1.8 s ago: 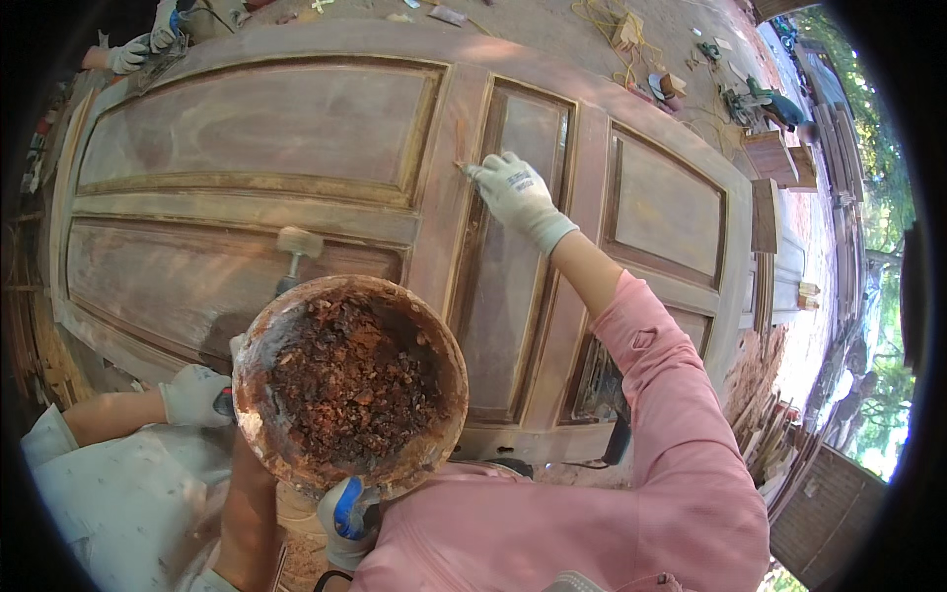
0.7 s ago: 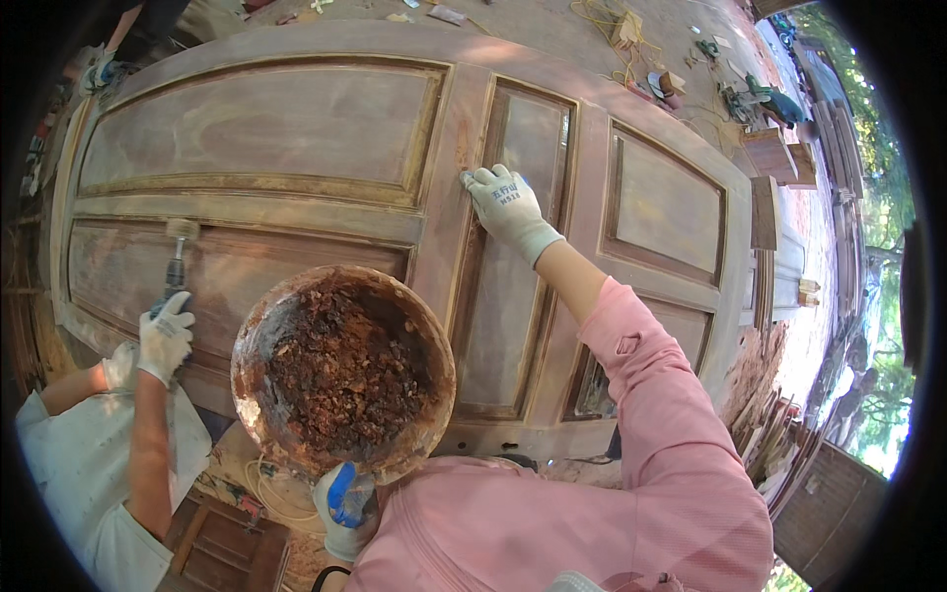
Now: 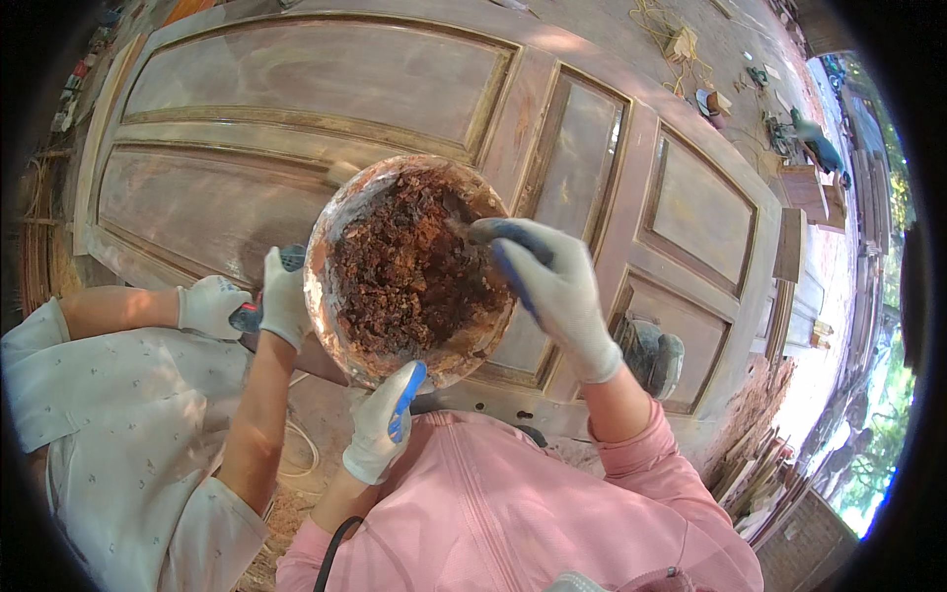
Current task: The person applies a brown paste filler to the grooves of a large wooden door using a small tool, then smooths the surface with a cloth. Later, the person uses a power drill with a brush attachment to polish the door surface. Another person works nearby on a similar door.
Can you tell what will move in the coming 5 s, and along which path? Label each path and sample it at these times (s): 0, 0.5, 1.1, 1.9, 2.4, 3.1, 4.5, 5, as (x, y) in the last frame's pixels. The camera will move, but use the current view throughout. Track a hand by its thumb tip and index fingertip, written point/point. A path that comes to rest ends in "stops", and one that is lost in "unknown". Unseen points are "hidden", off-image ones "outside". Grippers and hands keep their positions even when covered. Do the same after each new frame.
round bowl of brown filler paste: (411, 275) (433, 275) (437, 268) (385, 276) (390, 271) stops
small metal putty knife: (468, 231) (487, 230) (491, 229) (541, 150) (545, 149) (535, 147) (512, 197) (535, 150)
left hand: (405, 398)/(415, 368) (422, 396)/(438, 371) (423, 390)/(439, 362) (380, 385)/(382, 353) (383, 386)/(380, 350) (383, 379)/(380, 346) (378, 376)/(377, 340) (378, 373)/(378, 339)
right hand: (499, 239)/(483, 223) (491, 241)/(489, 221) (502, 236)/(488, 226) (550, 168)/(548, 150) (552, 163)/(550, 148) (541, 160)/(540, 149) (522, 228)/(514, 201) (537, 172)/(536, 152)

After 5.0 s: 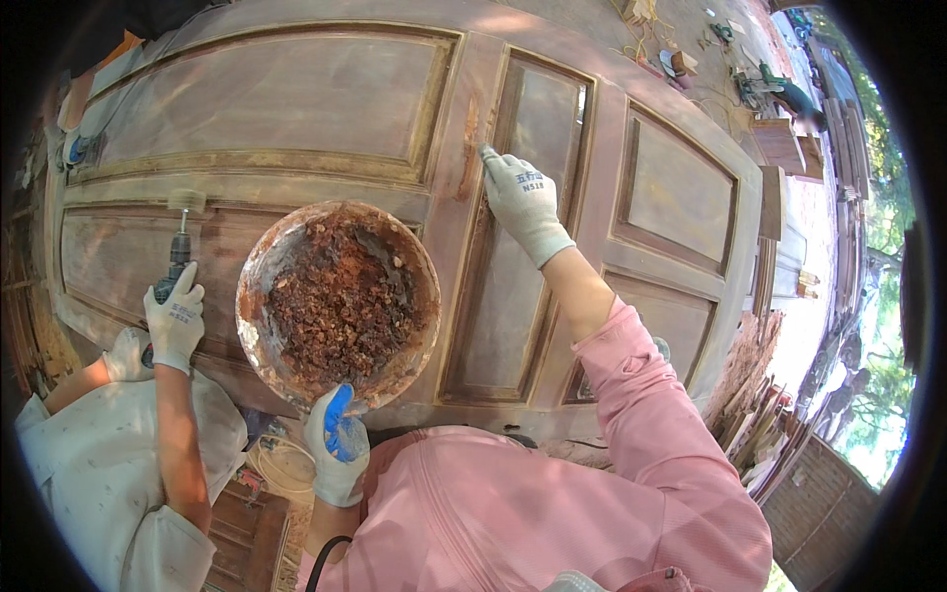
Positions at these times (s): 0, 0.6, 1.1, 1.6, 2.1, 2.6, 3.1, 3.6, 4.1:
small metal putty knife: (484, 147) (476, 158) (462, 216) (507, 124) (501, 146) (479, 196) (466, 222) (470, 226) (494, 153)
left hand: (349, 419)/(342, 387) (348, 421)/(339, 388) (349, 419)/(339, 387) (351, 423)/(339, 389) (350, 421)/(334, 387) (364, 425)/(329, 385) (357, 421)/(330, 384) (362, 427)/(323, 383) (354, 420)/(332, 385)
right hand: (489, 171)/(486, 149) (487, 185)/(480, 160) (483, 248)/(469, 221) (513, 137)/(511, 121) (509, 156)/(505, 144) (491, 220)/(486, 196) (483, 252)/(475, 223) (486, 248)/(476, 222) (498, 174)/(495, 153)

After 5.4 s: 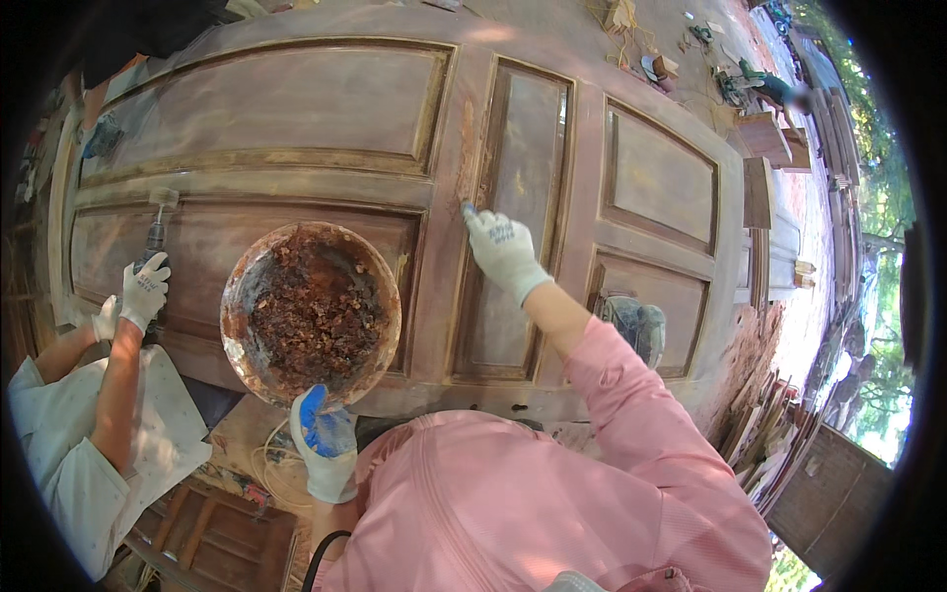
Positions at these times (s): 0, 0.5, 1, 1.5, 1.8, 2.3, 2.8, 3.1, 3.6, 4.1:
round bowl of brown filler paste: (311, 315) (320, 315) (314, 316) (320, 315) (356, 291) (461, 388) (557, 420) (615, 381) (726, 313) (729, 286)
small metal putty knife: (468, 207) (466, 187) (544, 254) (501, 298) (584, 334) (550, 436) (628, 420) (677, 372) (757, 290) (760, 264)
left hand: (340, 417)/(318, 388) (344, 414)/(325, 386) (331, 404)/(321, 381) (315, 401)/(301, 377) (331, 378)/(328, 358) (399, 457)/(427, 451) (495, 477)/(516, 468) (551, 448)/(578, 433) (686, 389)/(710, 373) (702, 361)/(712, 320)
right hand: (475, 232)/(469, 214) (474, 210)/(467, 189) (564, 258)/(548, 254) (537, 309)/(521, 291) (595, 350)/(590, 324) (570, 453)/(569, 433) (624, 422)/(628, 423) (673, 378)/(672, 376) (756, 294)/(754, 293) (760, 268)/(756, 268)

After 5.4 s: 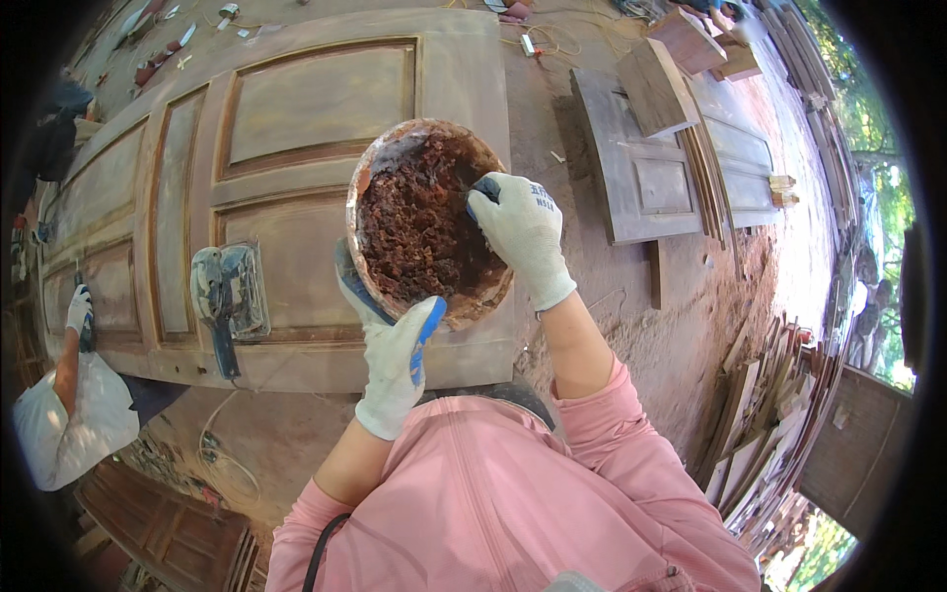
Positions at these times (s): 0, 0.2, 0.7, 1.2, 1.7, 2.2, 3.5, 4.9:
round bowl of brown filler paste: (431, 225) (431, 212) (406, 190) (348, 184) stops
small metal putty knife: (479, 189) (476, 181) (471, 137) (456, 131) (448, 139) (447, 156) (448, 169) (449, 164)
left hand: (430, 321)/(376, 252) (442, 289)/(365, 231) (404, 262)/(352, 231) (336, 232)/(333, 221) stops
right hand: (477, 195)/(482, 198) (472, 184)/(475, 186) (488, 136)/(483, 142) (469, 129)/(470, 130) (464, 155)/(458, 144) (466, 181)/(454, 167) (469, 193)/(457, 183) (469, 187)/(459, 178)

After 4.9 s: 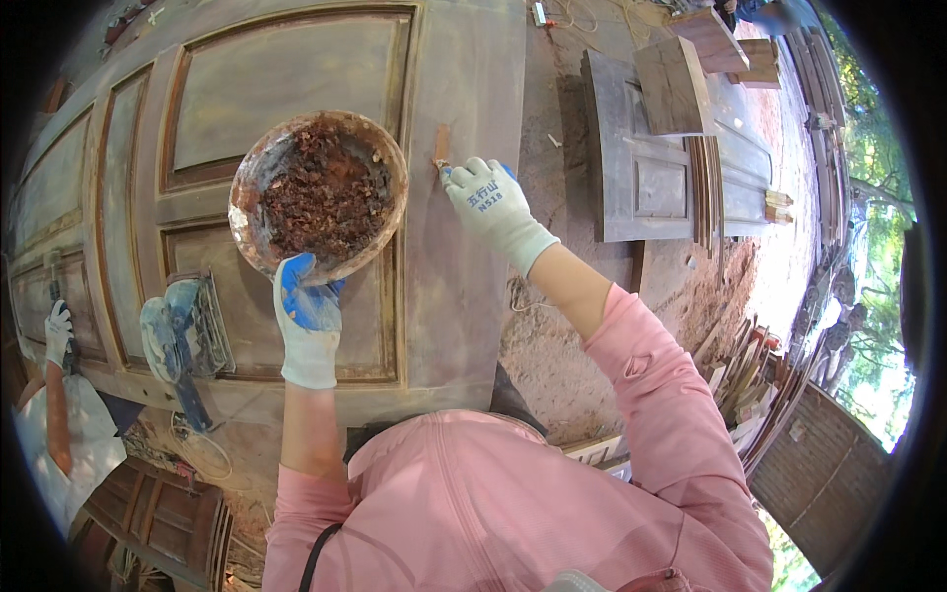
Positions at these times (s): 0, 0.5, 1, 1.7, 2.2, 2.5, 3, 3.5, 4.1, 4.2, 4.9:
round bowl of brown filler paste: (318, 198) (315, 196) (314, 219) (316, 247) (332, 232) (301, 242) (270, 254) (260, 232) stops
small metal putty knife: (442, 167) (482, 174) (549, 227) (489, 183) (341, 183) (322, 218) (289, 223) (294, 203) (295, 204) (293, 205) (290, 196)
blue-grey electric sheet sander: (184, 334) (184, 334) (184, 334) (184, 334) (184, 334) (184, 334) outside (513, 34) (464, 76) (456, 74) (445, 2)
left hand: (300, 261)/(301, 241) (298, 257)/(300, 239) (289, 295)/(293, 282) (305, 312)/(299, 296) (338, 311)/(323, 288) (323, 302)/(306, 290) (279, 295)/(279, 289) (267, 283)/(269, 274) (267, 287)/(267, 267) (272, 287)/(268, 267) (272, 279)/(272, 258)
right hand: (463, 198)/(452, 184) (500, 196)/(493, 178) (564, 239)/(552, 229) (505, 191)/(493, 187) (384, 187)/(366, 160) (416, 139)/(410, 132) (390, 41)/(388, 45) (487, 96)/(484, 94) (439, 148)/(457, 116) (436, 147)/(454, 111) (419, 62)/(425, 43)

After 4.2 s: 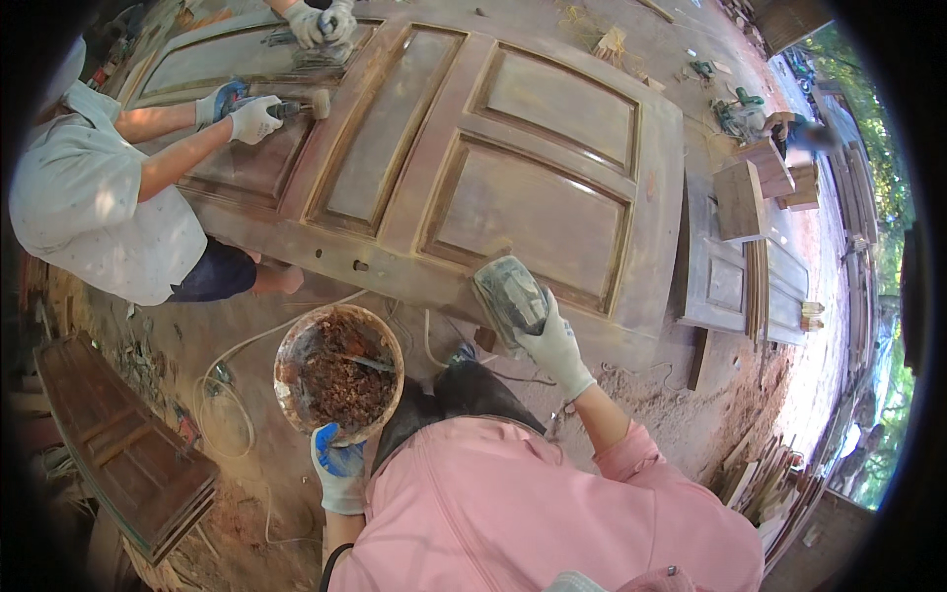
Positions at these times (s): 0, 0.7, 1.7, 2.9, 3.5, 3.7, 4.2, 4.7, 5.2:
round bowl of brown filler paste: (339, 373) (336, 370) (340, 403) (438, 467) (414, 471) (414, 471) hidden hidden hidden
blue-grey electric sheet sander: (512, 300) (494, 205) (580, 196) hidden hidden (654, 110) (560, 130) (575, 103) (461, 18)
left hand: (330, 430)/(333, 408) (328, 428)/(335, 406) (364, 439)/(364, 433) (460, 468)/(458, 463) (438, 456)/(442, 451) (428, 439)/(433, 436) (373, 321)/(371, 305) (641, 170)/(633, 142) (612, 134)/(599, 138)
right hand: (518, 331)/(547, 287) (512, 230)/(523, 203) (608, 213)/(608, 202) (619, 171)/(630, 174) (648, 132)/(655, 118) (680, 133)/(683, 123) (591, 166)/(596, 151) (616, 206)/(621, 181) (578, 191)/(593, 179)

